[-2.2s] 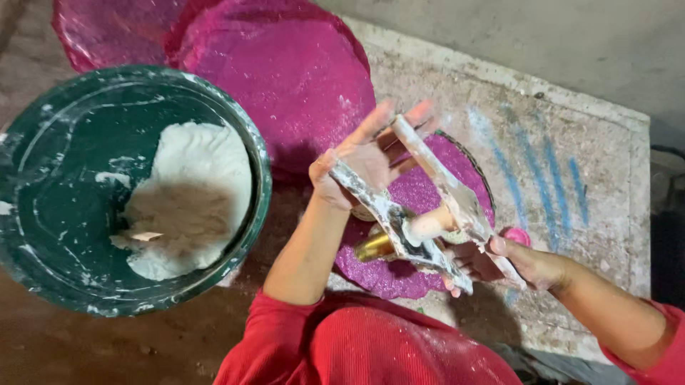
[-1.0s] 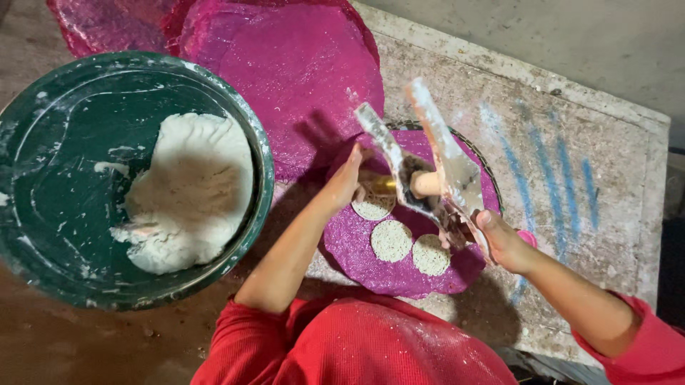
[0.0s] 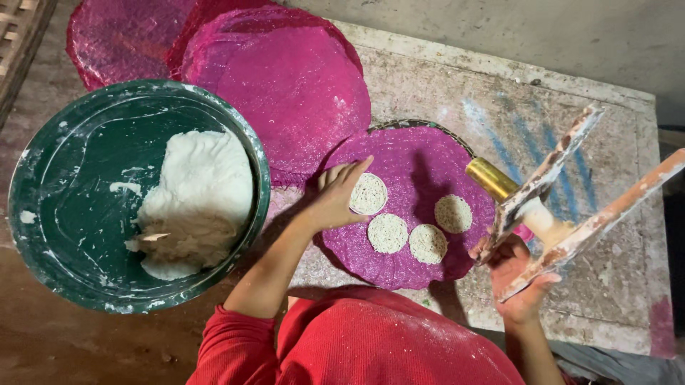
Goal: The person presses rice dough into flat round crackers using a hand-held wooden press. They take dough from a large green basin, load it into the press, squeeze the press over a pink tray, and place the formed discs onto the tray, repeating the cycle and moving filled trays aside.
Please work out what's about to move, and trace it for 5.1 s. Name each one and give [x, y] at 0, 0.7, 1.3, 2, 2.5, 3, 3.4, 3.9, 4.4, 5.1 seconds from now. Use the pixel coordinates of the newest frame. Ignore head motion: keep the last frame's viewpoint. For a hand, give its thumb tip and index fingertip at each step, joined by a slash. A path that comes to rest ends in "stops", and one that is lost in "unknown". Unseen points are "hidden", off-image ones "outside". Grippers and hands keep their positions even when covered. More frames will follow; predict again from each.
wooden dough press with brass barrel: [538, 219] [556, 234] [452, 193] [444, 170] [449, 183] [452, 164] [465, 172] [524, 215] [571, 238] [537, 246]
white ring mold: [366, 194] [414, 199] [413, 199] [413, 199] [413, 199] [413, 199] [413, 199] [413, 199] [419, 189] [361, 203]
left hand: [364, 219]/[370, 162] [415, 217]/[422, 155] [383, 114]/[400, 117] [384, 103]/[395, 107] [387, 116]/[398, 119] [391, 95]/[409, 99] [408, 171]/[405, 163] [389, 214]/[395, 195] [409, 212]/[405, 148] [337, 209]/[321, 183]
right hand: [560, 281]/[499, 232] [577, 298]/[515, 245] [497, 207]/[479, 246] [473, 195]/[477, 225] [477, 200]/[481, 236] [485, 189]/[482, 218] [493, 203]/[480, 222] [543, 259]/[495, 236] [576, 281]/[511, 259] [516, 289]/[498, 305]

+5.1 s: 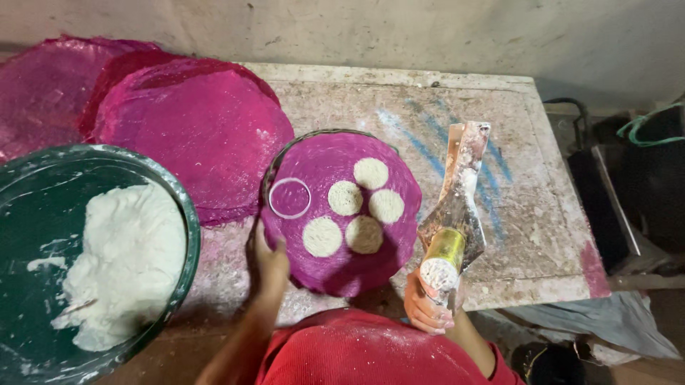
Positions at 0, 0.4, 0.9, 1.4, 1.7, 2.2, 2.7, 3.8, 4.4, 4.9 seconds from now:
wooden dough press with brass barrel: [454, 222] [422, 217] [421, 230] [412, 228] [410, 222] [447, 199] [340, 226] [296, 199] [317, 189] [323, 174]
white ring mold: [290, 198] [290, 198] [290, 198] [290, 198] [290, 198] [304, 224] [301, 229] stops
left hand: [280, 233]/[259, 213] [370, 296]/[399, 273] [384, 308]/[386, 306] [367, 287]/[372, 295] [345, 240]/[370, 262] [309, 249]/[307, 244] [232, 172]/[281, 159] [204, 172]/[230, 183] [235, 165]/[262, 168] [279, 219]/[266, 194]
right hand: [448, 265]/[434, 284] [428, 258]/[409, 281] [422, 260]/[399, 289] [421, 255]/[390, 288] [426, 248]/[387, 280] [479, 231]/[410, 249] [387, 226]/[383, 255] [327, 203]/[343, 214] [352, 189]/[370, 204] [348, 205]/[351, 192]

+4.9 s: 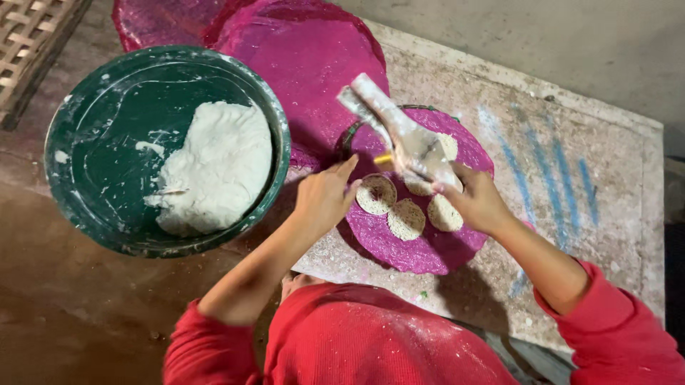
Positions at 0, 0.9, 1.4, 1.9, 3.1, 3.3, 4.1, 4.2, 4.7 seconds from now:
wooden dough press with brass barrel: [415, 150] [144, 242] [186, 192] [179, 193] [62, 171] [61, 169] [157, 174] [168, 170] [118, 151]
small wooden spatula stick: [168, 195] [168, 195] hidden hidden [191, 159] [192, 172] [245, 149] [225, 152] [151, 128]
left hand: [359, 178]/[354, 151] [87, 267]/[133, 237] [188, 231]/[198, 223] [183, 231]/[190, 211] [99, 173]/[60, 160] [97, 171]/[57, 159] [178, 183]/[157, 148] [193, 186]/[175, 149] [146, 158]/[109, 131]
right hand: [432, 188]/[435, 176] [284, 222]/[278, 200] [196, 187]/[149, 189] [227, 185]/[179, 206] [199, 149]/[206, 150] [201, 167]/[204, 166] [243, 150]/[248, 149] [223, 164]/[216, 156] [201, 157]/[176, 130]

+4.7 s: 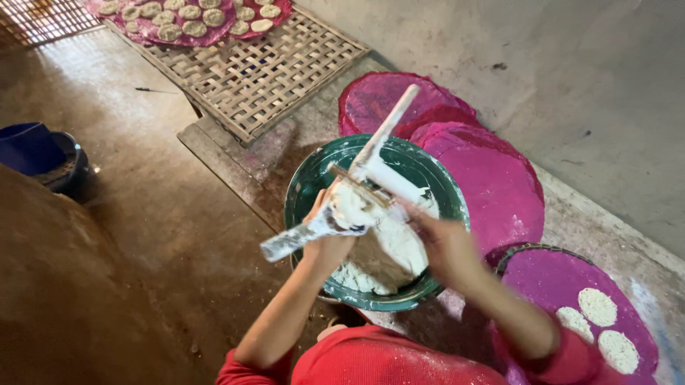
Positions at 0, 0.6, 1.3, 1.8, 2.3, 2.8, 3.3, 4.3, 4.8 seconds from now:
wooden dough press with brass barrel: [345, 201] [342, 183] [345, 210] [364, 214] [339, 202] [329, 189] [334, 178] [329, 175] [338, 171]
small wooden spatula stick: [366, 191] [384, 224] [389, 224] [375, 218] [377, 207] [356, 182] [375, 207] [410, 183] hidden
left hand: [359, 213]/[349, 186] [351, 198]/[342, 160] [361, 237]/[360, 211] [380, 241]/[383, 208] [360, 222]/[353, 183] [340, 199]/[323, 167] [344, 195]/[327, 157] [339, 217]/[339, 188] [347, 208]/[342, 171]
right hand: [413, 233]/[404, 205] [403, 243]/[397, 223] [440, 241]/[419, 222] [401, 234]/[399, 226] [428, 219]/[401, 195] [399, 217]/[388, 196] [393, 229]/[385, 206] [425, 195]/[417, 174] [395, 202]/[390, 187]

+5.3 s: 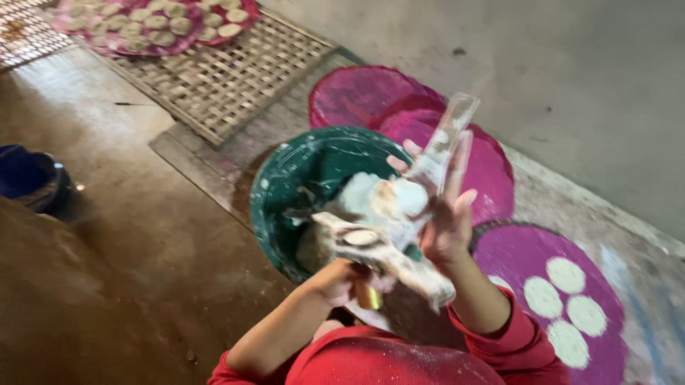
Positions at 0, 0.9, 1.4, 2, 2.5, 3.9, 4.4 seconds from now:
wooden dough press with brass barrel: [383, 227] [601, 331] [578, 329] [543, 298] [548, 309] outside outside
white ring mold: [497, 298] [497, 298] [497, 298] [497, 298] [497, 298] [497, 298] [506, 279]
left hand: [371, 276]/[385, 251] [575, 354]/[597, 317] [531, 243]/[567, 231] [490, 210]/[509, 212] [498, 236]/[509, 255] [467, 257]/[461, 219] [490, 298]/[491, 296]
right hand: [467, 211]/[442, 159] outside/[638, 353] [651, 382]/[586, 382] [595, 337]/[557, 358] [621, 351]/[567, 353] outside outside

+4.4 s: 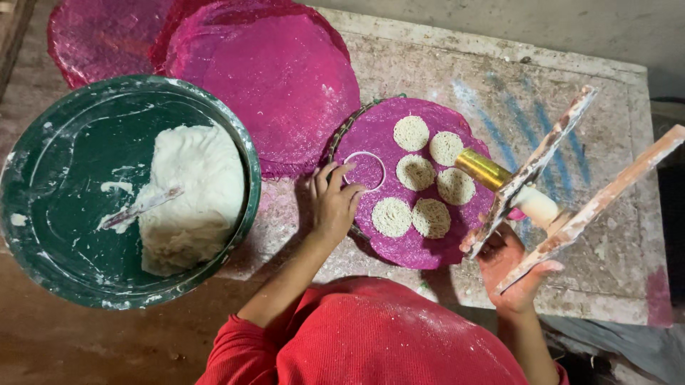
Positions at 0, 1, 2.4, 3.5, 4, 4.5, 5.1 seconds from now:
wooden dough press with brass barrel: [535, 205] [397, 159] [396, 153] [535, 185] [502, 168] [383, 118] [387, 109]
white ring mold: [364, 171] [370, 180] [370, 180] [372, 158] [373, 140] stops
left hand: [363, 193]/[362, 191] [314, 96]/[327, 97] [323, 85]/[340, 89] [375, 185]/[367, 124] [384, 120]/[370, 89] [293, 63]/[321, 76] [313, 59]/[332, 74]
right hand: [560, 269]/[490, 220] [445, 168]/[442, 205] [433, 165]/[437, 198] [564, 235]/[515, 196] [527, 204]/[482, 203] [416, 122]/[425, 151] [419, 118]/[432, 138]

